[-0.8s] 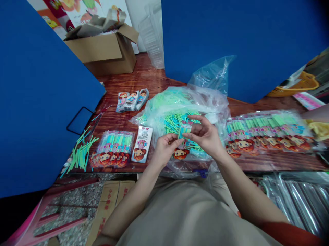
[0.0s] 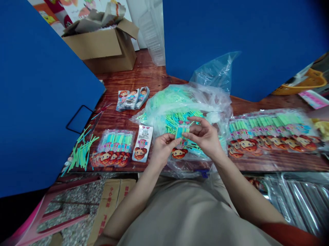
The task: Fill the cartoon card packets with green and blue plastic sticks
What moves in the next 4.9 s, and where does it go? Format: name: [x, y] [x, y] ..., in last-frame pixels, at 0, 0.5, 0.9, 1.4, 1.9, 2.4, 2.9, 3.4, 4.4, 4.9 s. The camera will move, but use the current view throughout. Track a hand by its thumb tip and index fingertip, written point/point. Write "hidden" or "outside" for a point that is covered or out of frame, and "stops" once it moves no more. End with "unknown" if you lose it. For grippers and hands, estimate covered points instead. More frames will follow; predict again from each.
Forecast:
cartoon card packet: [181, 140] [181, 141] [180, 141] [181, 141] [181, 142] [183, 142] [138, 143] [105, 149] [109, 148] [109, 148]
cartoon card packet: [142, 143] [142, 143] [142, 143] [142, 143] [142, 143] [142, 143] [142, 143] [142, 143] [140, 145] [165, 159]
left hand: [184, 139]/[178, 140] [184, 139]/[178, 139] [184, 140]/[178, 140] [184, 141]/[178, 141] [185, 142]/[178, 142] [185, 143]/[179, 143] [137, 139]/[135, 140] [109, 144]/[102, 142] [136, 134]/[138, 136] [171, 143]/[168, 147]
right hand: [183, 136]/[188, 120] [186, 132]/[190, 118] [186, 133]/[189, 119] [185, 134]/[188, 119] [183, 135]/[187, 120] [183, 133]/[186, 120] [187, 130]/[188, 123] [179, 134]/[179, 130] [178, 135]/[178, 133] [171, 140]/[172, 143]

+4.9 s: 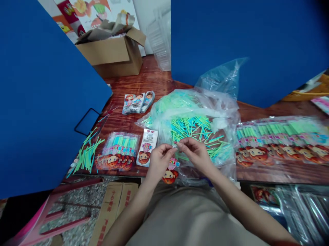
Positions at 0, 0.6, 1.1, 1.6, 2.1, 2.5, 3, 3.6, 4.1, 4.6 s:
left hand: [177, 149]/[174, 153] [178, 151]/[176, 158] [175, 152]/[175, 157] [170, 148]/[168, 151] stops
right hand: [178, 146]/[178, 148] [182, 149]/[182, 152] [200, 137]/[190, 142] [194, 147]/[193, 137] [196, 145]/[194, 139] [187, 139]/[192, 137] [191, 137]/[187, 136] [199, 135]/[200, 135] [197, 137]/[194, 135] unknown

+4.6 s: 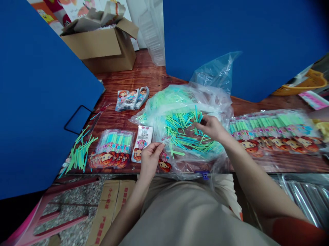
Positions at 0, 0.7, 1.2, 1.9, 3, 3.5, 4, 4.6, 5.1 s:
cartoon card packet: [166, 156] [169, 157] [177, 155] [178, 155] [180, 155] [181, 158] [183, 174] [180, 202] [180, 201]
bunch of green and blue sticks: hidden [195, 128] [193, 124] [191, 129] [184, 140] [182, 151] [184, 166] [183, 190] [182, 189]
left hand: [165, 144]/[163, 147] [170, 144]/[169, 147] [178, 143]/[177, 146] [181, 142]/[178, 145] [181, 141]/[179, 140] [181, 143]/[179, 143] [185, 157]/[182, 155] [185, 179]/[182, 175] [184, 181]/[181, 176]

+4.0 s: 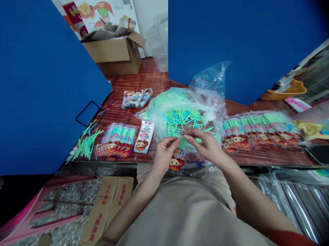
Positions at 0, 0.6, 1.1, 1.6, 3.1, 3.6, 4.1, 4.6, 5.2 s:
cartoon card packet: [179, 153] [176, 173] [176, 174] [180, 162] [179, 146] [149, 138] [109, 141] [113, 139] [113, 139]
bunch of green and blue sticks: [180, 148] [179, 166] [178, 167] [181, 157] [180, 143] [150, 134] [111, 135] stops
left hand: [181, 140]/[179, 140] [181, 157]/[178, 155] [180, 159]/[178, 158] [188, 160]/[183, 160] [184, 144]/[180, 147] [153, 136]/[149, 139] [118, 135]/[111, 136] [145, 131]/[141, 129] [136, 123]/[137, 125]
right hand: [186, 138]/[184, 138] [184, 153]/[189, 159] [181, 155]/[186, 160] [185, 146]/[189, 150] [183, 132]/[182, 136] [184, 128]/[183, 129] [166, 135]/[166, 135] [167, 134]/[166, 136] [168, 131]/[168, 131]

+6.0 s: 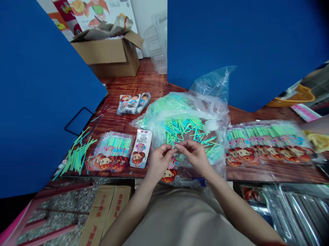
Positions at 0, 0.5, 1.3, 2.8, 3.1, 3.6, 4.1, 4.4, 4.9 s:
cartoon card packet: [171, 164] [176, 164] [168, 158] [174, 159] [176, 162] [177, 161] [178, 164] [177, 163] [178, 161]
bunch of mostly green sticks: hidden hidden hidden [200, 126] [192, 130] [191, 130] [196, 129] [194, 131] [189, 135]
left hand: [176, 149]/[175, 153] [178, 145]/[177, 149] [170, 141]/[168, 143] [177, 145]/[176, 147] [180, 145]/[178, 147] [182, 147]/[180, 149] [183, 146]/[180, 148] stops
right hand: [177, 147]/[179, 150] [181, 143]/[183, 148] [194, 122]/[193, 120] [201, 123]/[197, 126] [193, 127]/[191, 129] [194, 123]/[191, 127] [199, 124]/[194, 127] [196, 128]/[192, 130] [188, 132]/[183, 137]

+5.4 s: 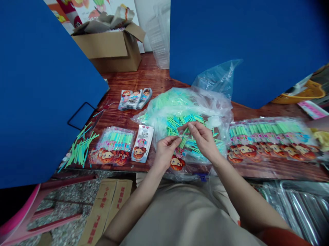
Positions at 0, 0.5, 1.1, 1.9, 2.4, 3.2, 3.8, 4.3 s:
cartoon card packet: [180, 152] [181, 151] [183, 147] [180, 145] stops
bunch of mostly green sticks: [185, 138] [183, 145] [185, 142] [181, 141] stops
left hand: [183, 139]/[180, 139] [184, 138]/[181, 138] [191, 144]/[185, 142] [188, 143]/[182, 142] [185, 141]/[180, 143] [184, 141]/[180, 143] [184, 141]/[179, 141] [181, 139]/[178, 141]
right hand: [191, 125]/[183, 129] [187, 134]/[183, 134] [188, 131]/[187, 133] [187, 134]/[186, 127] [183, 140]/[185, 124] [184, 137]/[184, 124] [181, 135]/[183, 123] [180, 136]/[181, 123]

